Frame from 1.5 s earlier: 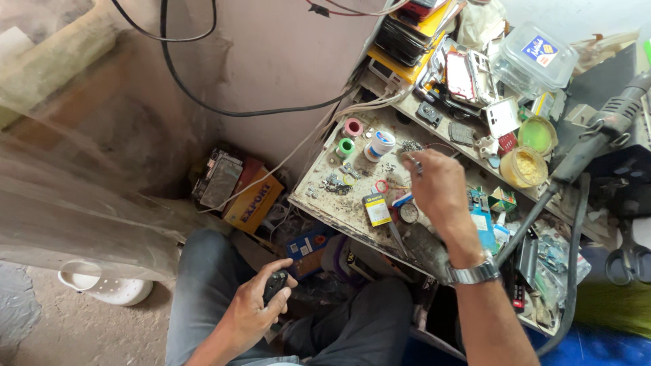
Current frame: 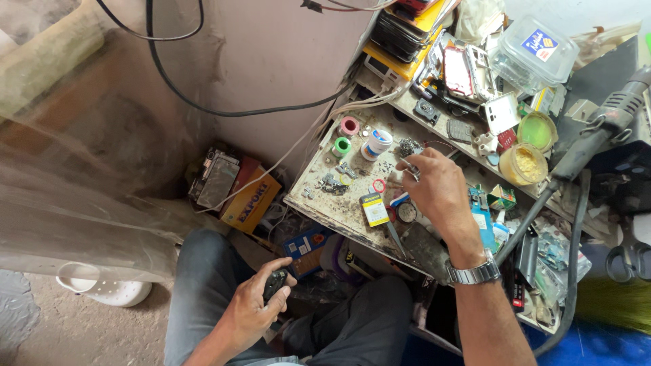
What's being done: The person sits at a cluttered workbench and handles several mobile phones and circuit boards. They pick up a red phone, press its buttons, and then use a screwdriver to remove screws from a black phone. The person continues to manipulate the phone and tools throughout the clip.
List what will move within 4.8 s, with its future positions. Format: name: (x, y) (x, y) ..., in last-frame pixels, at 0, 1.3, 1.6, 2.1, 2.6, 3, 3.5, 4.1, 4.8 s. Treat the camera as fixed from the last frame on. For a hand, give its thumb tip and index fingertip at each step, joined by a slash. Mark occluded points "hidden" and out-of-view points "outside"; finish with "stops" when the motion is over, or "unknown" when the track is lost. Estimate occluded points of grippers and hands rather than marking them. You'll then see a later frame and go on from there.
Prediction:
black mobile phone: (275, 287) (273, 288) (273, 289) (272, 289) (275, 287) (276, 307) (284, 316) (278, 327) (271, 328)
small metal screwdriver: (411, 168) (415, 169) (409, 169) (404, 163) (421, 156) (377, 263) (338, 302) (339, 303) (321, 317)
left hand: (289, 292)/(291, 259) (287, 291)/(289, 260) (287, 291)/(288, 260) (286, 292)/(287, 261) (290, 286)/(291, 262) (286, 281)/(302, 267) (292, 298)/(308, 281) (282, 302)/(303, 284) (280, 310)/(290, 291)
right hand: (407, 175)/(403, 165) (409, 174)/(408, 164) (402, 172)/(402, 159) (394, 166)/(403, 156) (412, 151)/(420, 153) (351, 254)/(349, 254) (306, 293)/(308, 287) (317, 301)/(322, 273) (309, 317)/(316, 298)

